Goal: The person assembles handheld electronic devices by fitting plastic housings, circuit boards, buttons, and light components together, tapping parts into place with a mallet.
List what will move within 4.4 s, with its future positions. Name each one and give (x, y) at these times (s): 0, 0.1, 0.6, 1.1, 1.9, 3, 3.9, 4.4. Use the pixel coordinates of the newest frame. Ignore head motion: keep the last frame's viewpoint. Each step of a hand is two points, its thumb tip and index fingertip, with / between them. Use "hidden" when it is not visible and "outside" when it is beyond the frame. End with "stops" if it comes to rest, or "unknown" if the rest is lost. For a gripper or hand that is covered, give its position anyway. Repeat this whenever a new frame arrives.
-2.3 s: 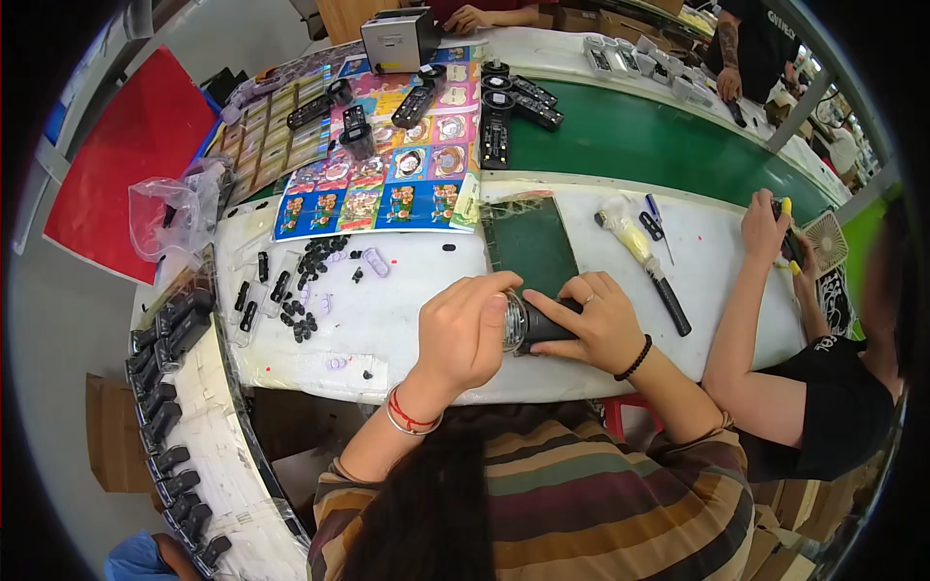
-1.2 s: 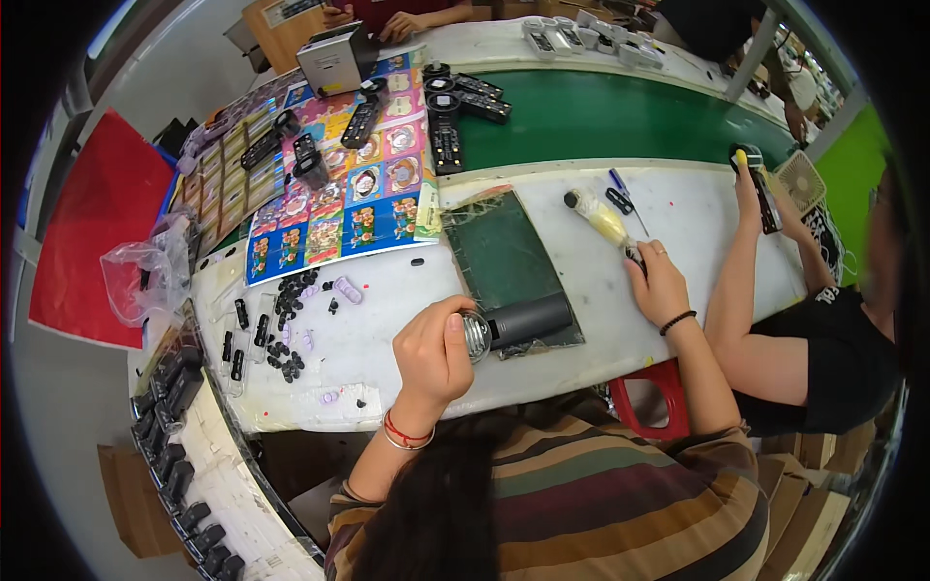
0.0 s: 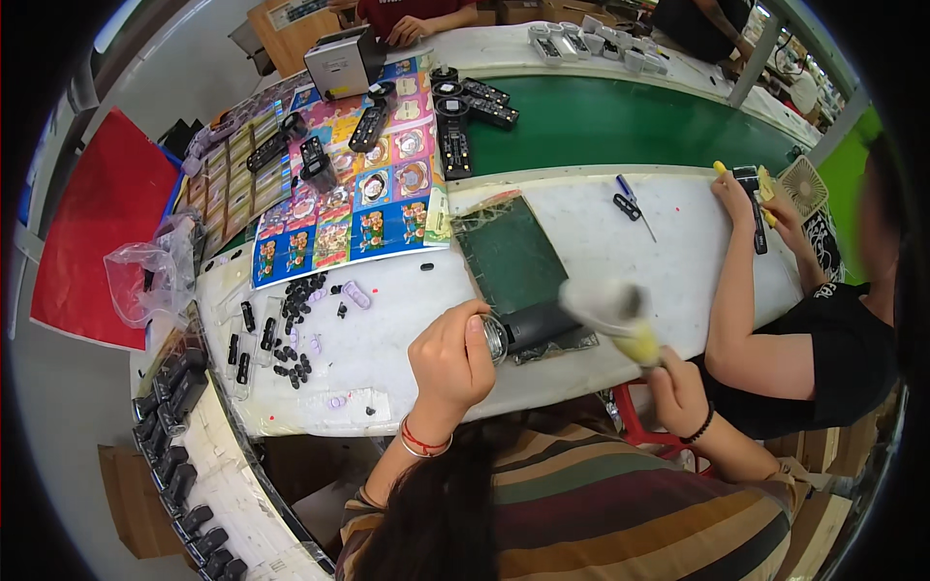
mallet with yellow-wrapped neck and black handle: (639, 346) (632, 357) (594, 341) (596, 259) stops
black handheld fan: (520, 330) (521, 328) (519, 332) (516, 335) (483, 299) (186, 422) stops
clear plastic cover with black button panel: (243, 369) (243, 369) (243, 369) (243, 369) (243, 369) (243, 369) (280, 387) (534, 326)
left hand: (473, 318)/(483, 309) (474, 317)/(485, 308) (474, 312)/(486, 306) (473, 319)/(479, 313) (480, 317)/(457, 294) (263, 388)/(241, 388) (275, 422)/(262, 410) (520, 346)/(509, 308)
right hand: (646, 368)/(647, 369) (641, 377)/(645, 371) (612, 361)/(630, 364) (557, 315)/(563, 264) (502, 290)/(491, 265) (480, 330)/(475, 330) (351, 321)/(334, 318) (555, 306)/(559, 296)

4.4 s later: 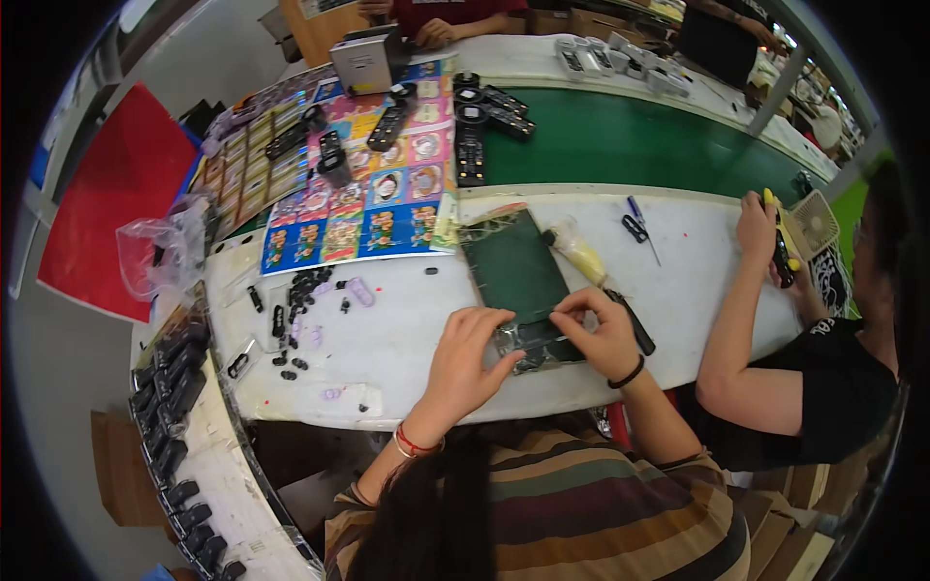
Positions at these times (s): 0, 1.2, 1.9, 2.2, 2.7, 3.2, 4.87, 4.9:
mallet with yellow-wrapped neck and black handle: (596, 276) (596, 276) (596, 276) (596, 276) (596, 276) (596, 276) (609, 354) (615, 351)
black handheld fan: (333, 158) (337, 156) (514, 334) (529, 338) (521, 330) (536, 325) (520, 333) (521, 334)
left hand: (517, 355)/(510, 317) (363, 169)/(325, 161) (445, 305)/(481, 298) (492, 308)/(500, 308) (481, 307)/(493, 305) (482, 322)/(491, 315) stops
right hand: (555, 319)/(560, 310) (547, 347)/(552, 314) (526, 364)/(521, 301) (531, 361)/(521, 309) (527, 358)/(514, 308) (601, 301)/(616, 266) (635, 388)/(640, 386) (640, 381)/(644, 381)

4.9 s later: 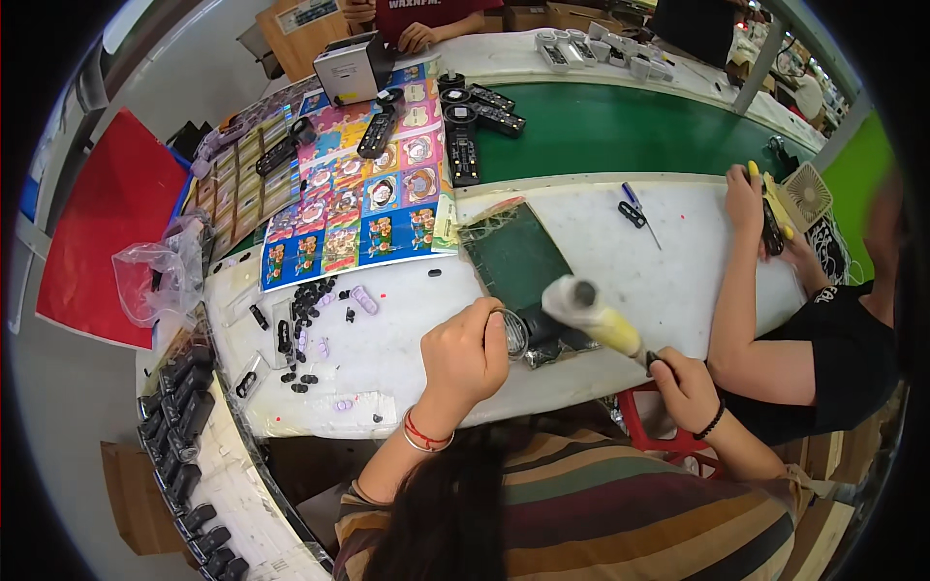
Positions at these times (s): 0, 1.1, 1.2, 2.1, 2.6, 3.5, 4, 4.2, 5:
mallet with yellow-wrapped neck and black handle: (625, 338) (605, 264) stops
black handheld fan: (532, 328) (505, 341) (479, 342) (472, 305) (373, 316) (200, 438) stops
clear plastic cover with black button panel: (247, 382) (247, 382) (247, 382) (247, 382) (247, 382) (254, 389) (249, 451) (254, 437) (540, 318)
left hand: (491, 314)/(500, 309) (470, 334)/(473, 312) (416, 333)/(433, 309) (481, 324)/(445, 289) (385, 329)/(371, 309) (261, 395)/(251, 377) (261, 449)/(251, 434) (268, 440)/(250, 415) (540, 334)/(537, 293)
right hand: (652, 366)/(656, 366) (523, 350)/(502, 303) (496, 349)/(482, 297) (491, 317)/(485, 278) (502, 320)/(486, 276) (443, 373)/(435, 359) (319, 370)/(312, 363) (336, 359)/(317, 355) (559, 316)/(559, 308)

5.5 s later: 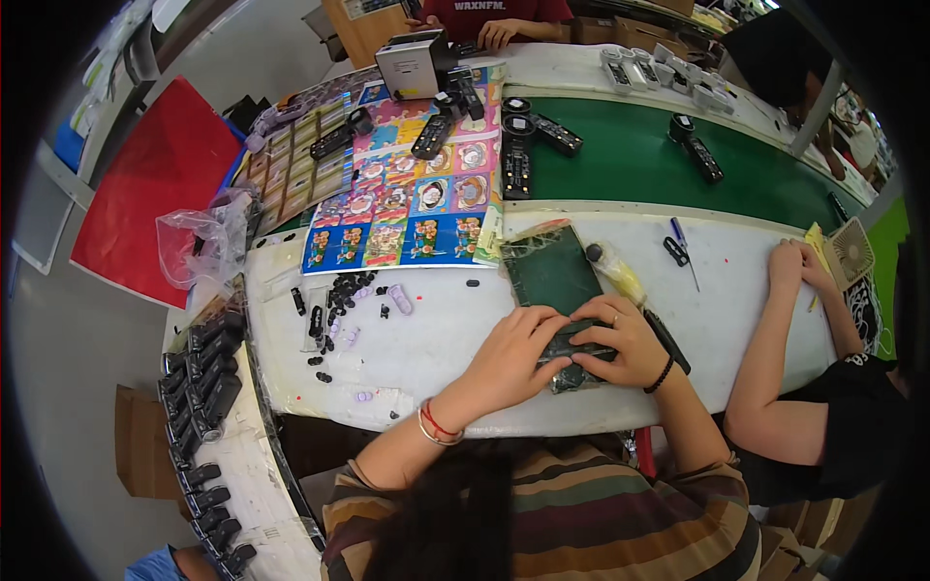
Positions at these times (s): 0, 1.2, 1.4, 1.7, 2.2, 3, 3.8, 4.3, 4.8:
clear plastic cover with black button panel: (570, 346) (562, 339) (564, 337) stops
empty clear plastic cover: (276, 285) (276, 285) (276, 285) hidden hidden (241, 497) (256, 508) stops
left hand: (564, 361)/(567, 320) (370, 193)/(364, 182) (377, 247)/(377, 229) (316, 247)/(317, 237) (291, 226)/(293, 223) (251, 505)/(230, 500) (304, 290)/(295, 285) (354, 179)/(337, 160) (437, 147)/(424, 140)
right hand: (582, 357)/(581, 342) (575, 365)/(576, 346) (577, 363)/(578, 344) (576, 358)/(579, 340) (577, 359)/(580, 340) (581, 353)/(581, 333) (580, 347)/(577, 315) (596, 330)/(596, 296) (596, 329)/(597, 298)

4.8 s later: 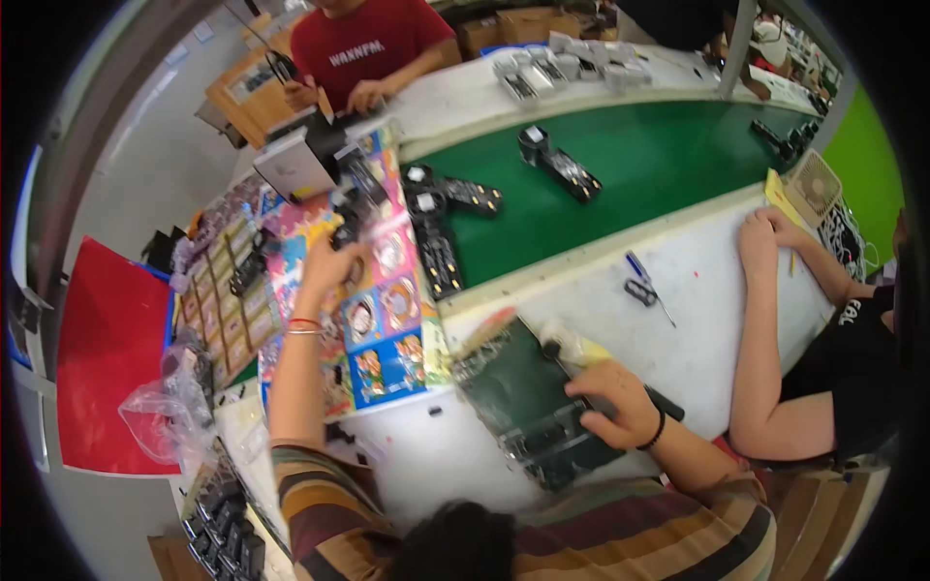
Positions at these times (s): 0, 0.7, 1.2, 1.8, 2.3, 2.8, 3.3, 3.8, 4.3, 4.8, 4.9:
mallet with yellow-wrapped neck and black handle: (603, 366) (603, 366) (603, 366) (603, 366) (603, 366) (603, 366) (603, 366) (625, 354) (669, 430) (627, 431) (604, 445)
black handheld fan: (346, 232) (592, 434) (549, 479) (612, 364) (606, 390) (529, 487) (525, 479) (538, 488) (532, 491) (524, 502) (517, 504)
clear plastic cover with black button panel: (549, 434) (549, 434) (549, 434) (555, 415) (550, 430) hidden hidden hidden hidden hidden hidden
left hand: (361, 243)/(347, 236) (441, 475)/(454, 372) (479, 420)/(499, 396) (574, 430)/(575, 412) (451, 434)/(444, 437) (469, 434)/(497, 421) (467, 430)/(497, 418) (482, 431)/(499, 423) (478, 431)/(495, 423) stops
right hand: (578, 419)/(572, 389) (602, 442)/(609, 373) (569, 433)/(554, 389) (605, 377)/(616, 324) (609, 396)/(610, 344) (552, 448)/(529, 415) (548, 446)/(524, 413) (652, 400)/(657, 381) (684, 475)/(687, 445) (655, 473)/(653, 440) (643, 472)/(633, 447)

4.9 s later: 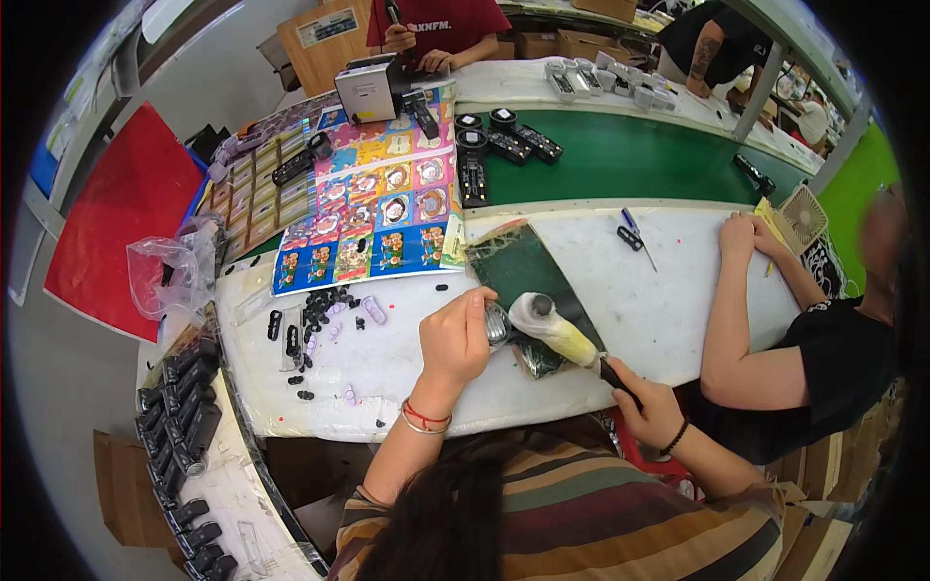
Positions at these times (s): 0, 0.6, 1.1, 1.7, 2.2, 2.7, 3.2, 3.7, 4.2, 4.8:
mallet with yellow-wrapped neck and black handle: (584, 353) (604, 336) (623, 308) (591, 279) stops
black handheld fan: (516, 325) (525, 322) (534, 323) (449, 310) (304, 383) (202, 465) stops
clear plastic cover with black button panel: (292, 341) (292, 341) (292, 341) (292, 341) (292, 341) (292, 341) (288, 344) (524, 334) (527, 331) (548, 326)
left hand: (475, 294)/(491, 297) (477, 295)/(490, 300) (480, 298)/(489, 301) (361, 306)/(404, 277) (333, 398)/(325, 374) (208, 447)/(200, 450) (304, 346)/(279, 337) (522, 359)/(518, 316) (338, 306)/(339, 297) (527, 336)/(532, 326)
right hand: (619, 388)/(612, 355) (638, 380)/(631, 347) (648, 348)/(647, 317) (478, 342)/(473, 285) (556, 288)/(520, 295) (515, 327)/(501, 338) (494, 342)/(493, 341) (536, 361)/(517, 309) (541, 351)/(531, 311) (535, 352)/(528, 313)

